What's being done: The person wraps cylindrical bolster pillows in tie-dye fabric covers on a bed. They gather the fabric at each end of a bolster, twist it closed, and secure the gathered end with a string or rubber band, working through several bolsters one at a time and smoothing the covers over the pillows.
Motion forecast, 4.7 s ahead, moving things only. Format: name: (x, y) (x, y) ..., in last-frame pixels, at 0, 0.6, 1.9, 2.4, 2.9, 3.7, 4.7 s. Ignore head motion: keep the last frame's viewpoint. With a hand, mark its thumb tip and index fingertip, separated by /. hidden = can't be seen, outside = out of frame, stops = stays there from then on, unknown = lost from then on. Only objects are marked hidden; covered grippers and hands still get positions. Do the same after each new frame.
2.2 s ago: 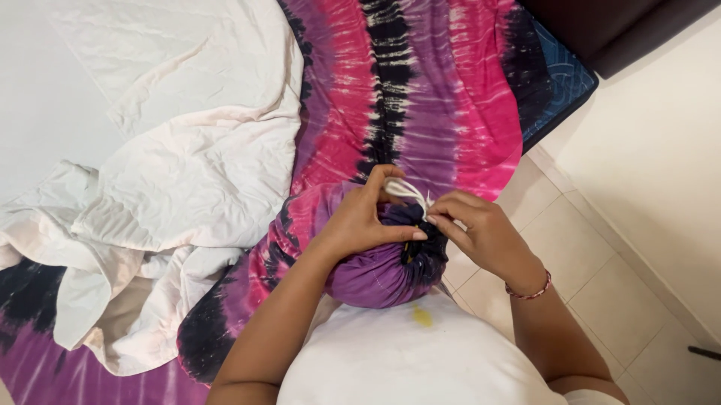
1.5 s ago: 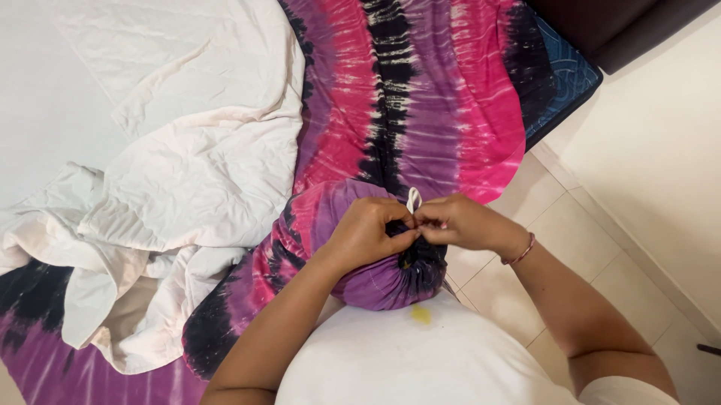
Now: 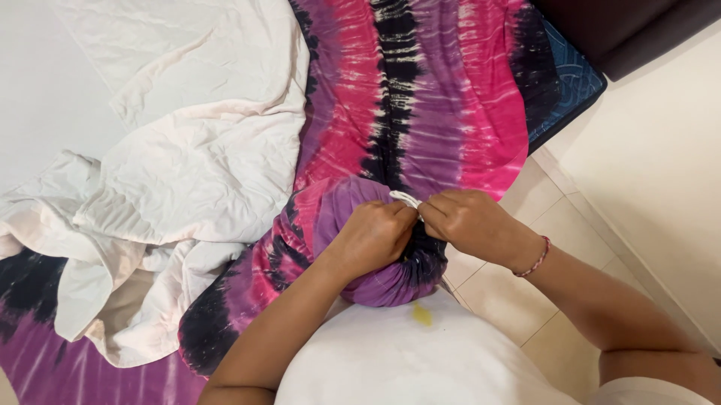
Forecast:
white drawstring: (408, 200) (410, 195) (416, 200) (417, 201) (433, 213) (424, 208) hidden
left hand: (410, 227)/(405, 226) (410, 215)/(407, 210) (405, 215)/(403, 205) (401, 209)/(393, 201) (413, 227)/(404, 203) (395, 216)/(395, 196) (402, 213)/(401, 195)
right hand: (429, 225)/(433, 217) (428, 206)/(422, 205) (436, 196)/(428, 200) (560, 165)/(524, 149) (561, 138)/(568, 150) (525, 150)/(538, 112) unknown

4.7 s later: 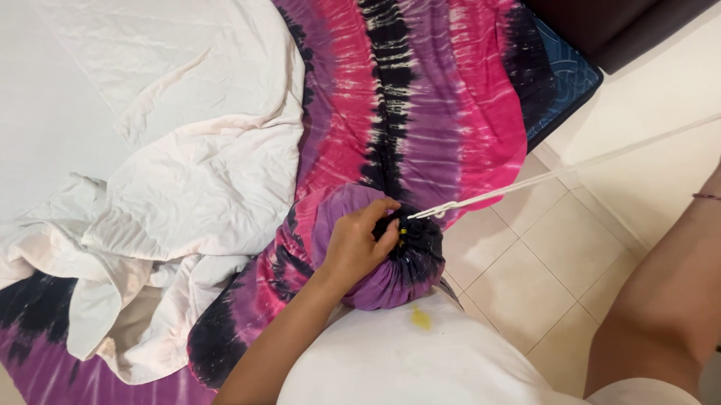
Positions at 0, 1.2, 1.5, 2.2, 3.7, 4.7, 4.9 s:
black bolster pillow with yellow pattern: hidden hidden hidden hidden (395, 224) (348, 239) (337, 239)
tie-dye bolster cover: (320, 250) (312, 249) (325, 240) (383, 228) (296, 287) (224, 319) (217, 323)
white drawstring: hidden (400, 206) (408, 219) (468, 181) hidden hidden hidden
left hand: (396, 222)/(394, 204) (391, 231)/(387, 201) (378, 254)/(393, 204) (319, 257)/(355, 224) (359, 254)/(306, 223) (270, 306)/(279, 280) (258, 263)/(244, 247)

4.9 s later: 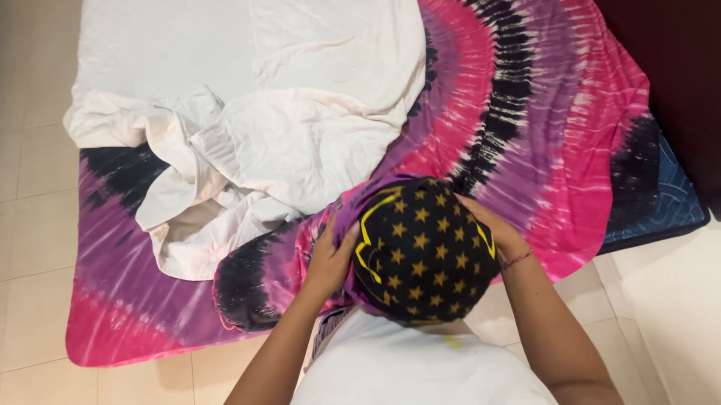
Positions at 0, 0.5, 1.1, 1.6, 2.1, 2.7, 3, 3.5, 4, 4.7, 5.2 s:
black bolster pillow with yellow pattern: (426, 252) (479, 251) (500, 245) (347, 278) (362, 288) (355, 269) (357, 253) (374, 249) (358, 286) (347, 270) (366, 273)
tie-dye bolster cover: (293, 264) (320, 257) (587, 125) (471, 207) (467, 198) (476, 198) (478, 201) (492, 197) (492, 225) (485, 198) (494, 185)
left hand: (359, 234)/(349, 216) (399, 220)/(403, 219) (492, 137)/(511, 134) (318, 268)/(322, 281) (354, 290)/(350, 285) (329, 286)/(302, 284) (350, 254)/(339, 247) (329, 259)/(322, 248) (312, 328)/(312, 305) (300, 293)/(294, 285) (274, 297)/(274, 294)
right hand: (450, 217)/(433, 196) (492, 212)/(487, 186) (553, 205)/(566, 175) (404, 265)/(403, 260) (359, 248)/(370, 231) (420, 226)/(420, 218) (396, 268)/(412, 267) (483, 259)/(484, 247) (395, 247)/(409, 229) (425, 230)/(440, 230) (492, 223)/(494, 214)

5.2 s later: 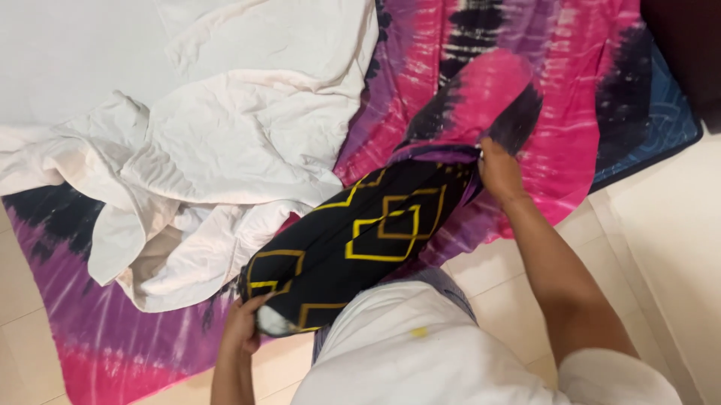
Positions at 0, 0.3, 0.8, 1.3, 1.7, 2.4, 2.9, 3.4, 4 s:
black bolster pillow with yellow pattern: (355, 242) (308, 269) (284, 273) (284, 270) (279, 281) (297, 270) (289, 261) (315, 266) (336, 266)
tie-dye bolster cover: (479, 113) (452, 174) (421, 184) (409, 171) (429, 204) (440, 192) (428, 185) (434, 178) (475, 197)
white drawstring: hidden (406, 169) (320, 200) (320, 200) hidden hidden hidden hidden hidden
left hand: (264, 297)/(265, 290) (201, 298)/(208, 304) (325, 303)/(298, 254) (292, 278)/(286, 249) (269, 264)/(277, 231) (298, 271)/(299, 262) (289, 240)/(281, 230) (305, 270)/(307, 262) (322, 320)/(320, 304)
right hand: (481, 159)/(483, 148) (415, 187)/(408, 172) (422, 224)/(438, 237) (452, 176)/(455, 176) (446, 159)/(454, 151) (405, 239)/(412, 225) (373, 266)/(364, 262) (423, 243)/(423, 243) (441, 163)/(449, 158)

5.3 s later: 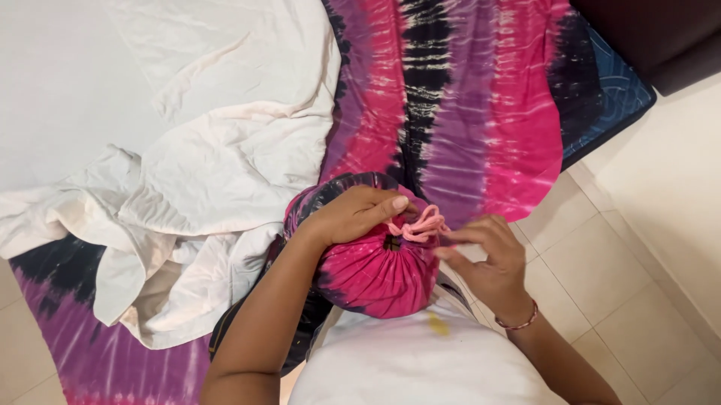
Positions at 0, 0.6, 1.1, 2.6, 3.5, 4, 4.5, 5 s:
black bolster pillow with yellow pattern: (299, 326) (263, 300) stops
pink drawstring: (420, 226) (423, 223) (452, 231) (450, 219) (421, 218) (419, 216) (425, 233) (418, 227)
left hand: (403, 202)/(414, 213) (408, 243)/(411, 227) (407, 229)/(406, 225) (416, 237)/(419, 208) (412, 228)/(409, 227) (413, 235)/(412, 227) (412, 232)/(416, 225) (409, 227)/(410, 217)
right hand: (430, 259)/(441, 237) (448, 246)/(442, 243) (620, 236)/(608, 250) (498, 180)/(482, 189) (428, 227)/(431, 220) (427, 240)/(431, 225) (434, 243)/(429, 233) (422, 236)/(420, 226)

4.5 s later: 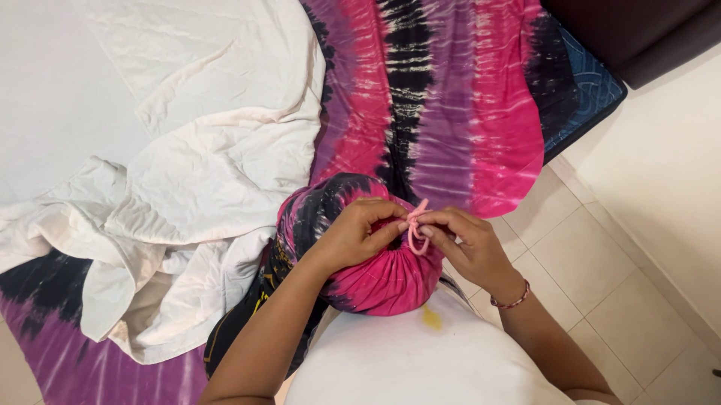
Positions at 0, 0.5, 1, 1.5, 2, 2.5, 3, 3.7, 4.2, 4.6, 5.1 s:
pink drawstring: (417, 226) (409, 220) (402, 225) (395, 226) (401, 225) (403, 226) (406, 225) (412, 227) (413, 220) (410, 222) (411, 213)
right hand: (426, 235)/(420, 227) (413, 229)/(411, 220) (410, 228)/(409, 218) (400, 228)/(406, 219) (407, 225)/(408, 215) (416, 226)/(407, 214) (417, 218)/(411, 215) (428, 218)/(418, 214) (419, 226)/(420, 222) (420, 223)/(414, 221) (414, 231)/(412, 225)

